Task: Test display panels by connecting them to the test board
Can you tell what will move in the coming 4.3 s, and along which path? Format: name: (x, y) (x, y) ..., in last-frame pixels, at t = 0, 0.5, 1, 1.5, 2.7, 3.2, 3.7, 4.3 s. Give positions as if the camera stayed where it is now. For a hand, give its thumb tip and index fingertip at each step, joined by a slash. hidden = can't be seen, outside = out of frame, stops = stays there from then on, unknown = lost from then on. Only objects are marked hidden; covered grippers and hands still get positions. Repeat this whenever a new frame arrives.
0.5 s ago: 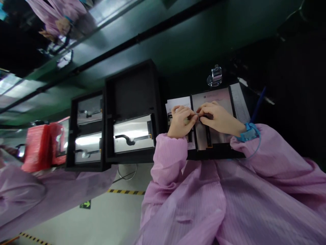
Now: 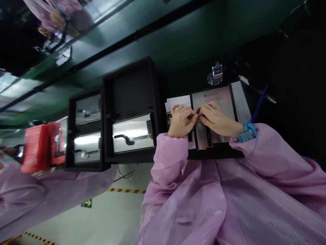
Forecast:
display panel with attached black cable: (214, 117) (214, 120) (214, 122) (221, 119) (130, 90) (130, 90) (131, 91) (122, 89)
orange test board ribbon cable: (194, 115) (174, 101) (180, 97) stops
left hand: (196, 114)/(194, 120) (179, 120)/(170, 106) (221, 150)/(212, 131) (221, 152)/(201, 132) (129, 86)/(135, 87) unknown
right hand: (199, 117)/(200, 120) (220, 92)/(217, 97) (216, 86)/(221, 83) (230, 83)/(238, 71) (208, 101)/(205, 100) (205, 106)/(203, 106) (204, 110)/(202, 110) (205, 110)/(203, 109)

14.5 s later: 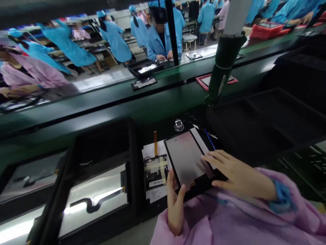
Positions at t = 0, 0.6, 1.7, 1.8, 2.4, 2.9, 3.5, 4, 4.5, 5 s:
curved black flex cable: hidden hidden (194, 121) (198, 122) (167, 181) (178, 176) (196, 168) (199, 166) (190, 167) (192, 171)
left hand: (181, 182)/(171, 170) (184, 184)/(172, 170) (180, 189)/(172, 175) (180, 189)/(175, 176) (180, 182)/(181, 169) (175, 177)/(181, 174) (199, 183)/(198, 173) (203, 188)/(204, 186) (188, 188)/(189, 192) (180, 198)/(188, 204)
right hand: (212, 177)/(202, 156) (206, 181)/(205, 157) (202, 131)/(200, 126) (206, 127)/(201, 125) (186, 180)/(187, 180) (181, 181)/(184, 178) (200, 176)/(197, 182) (200, 165)/(191, 167) (191, 165)/(186, 160) (194, 170)/(189, 169)

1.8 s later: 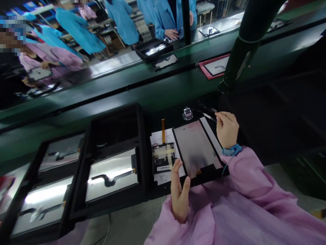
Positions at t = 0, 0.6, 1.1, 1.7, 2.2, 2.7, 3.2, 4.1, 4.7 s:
curved black flex cable: (209, 111) (174, 168) (185, 165) (205, 159) (208, 157) (197, 157) (200, 161) (200, 144) (197, 163)
left hand: (186, 176)/(182, 164) (187, 171)/(188, 158) (182, 165)/(188, 163) (206, 173)/(206, 163) (211, 179)/(210, 176) (194, 177)/(195, 180) (186, 186)/(194, 191) (192, 170)/(192, 170) (185, 174)/(196, 181)
right hand: (218, 117)/(213, 114) (194, 169)/(194, 169) (188, 169)/(191, 166) (208, 167)/(205, 172) (209, 156)/(199, 157) (199, 155)/(194, 149) (202, 160)/(196, 159) (194, 152)/(190, 150) (200, 155)/(187, 155)

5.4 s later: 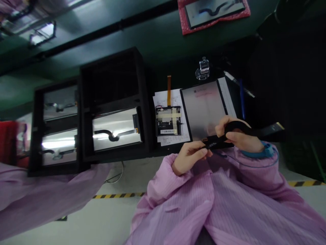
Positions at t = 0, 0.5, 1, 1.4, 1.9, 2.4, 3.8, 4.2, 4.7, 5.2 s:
curved black flex cable: (235, 125) (226, 111) (212, 100) (204, 105) (201, 114) (202, 116) (202, 115) (200, 117) (196, 112) (196, 112)
left hand: (210, 147)/(211, 154) (205, 143)/(204, 138) (203, 143)/(205, 139) stops
right hand: (225, 133)/(218, 129) (208, 122)/(207, 120) (204, 123)/(201, 119) (202, 128)/(201, 120) (202, 130)/(203, 129) (202, 130)/(204, 129) (202, 130)/(204, 129) (202, 130)/(203, 130) (209, 129)/(201, 123) (213, 135)/(201, 134)

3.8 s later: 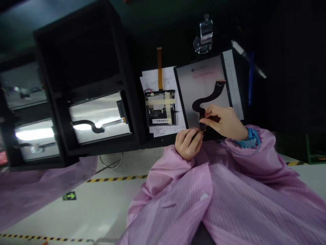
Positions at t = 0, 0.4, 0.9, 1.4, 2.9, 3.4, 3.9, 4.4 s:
curved black flex cable: (201, 101) (199, 104) (193, 97) (193, 97) (193, 97) (196, 96) (193, 96) (190, 100)
orange test board ribbon cable: (160, 68) (160, 68) (160, 68) (160, 68) (160, 68) (158, 56) (151, 70) (154, 52)
left hand: (201, 135)/(203, 133) (201, 135)/(203, 132) (201, 134)/(203, 130) (200, 135)/(203, 132) (206, 138)/(205, 130) (170, 75)/(160, 70) (157, 71)/(150, 54) (157, 56)/(158, 61)
right hand: (201, 119)/(202, 118) (201, 120)/(202, 119) (208, 118)/(199, 111) (213, 125)/(199, 123) (214, 129)/(199, 124) (196, 82)/(199, 63) (187, 84)/(185, 81) (183, 90)/(190, 103)

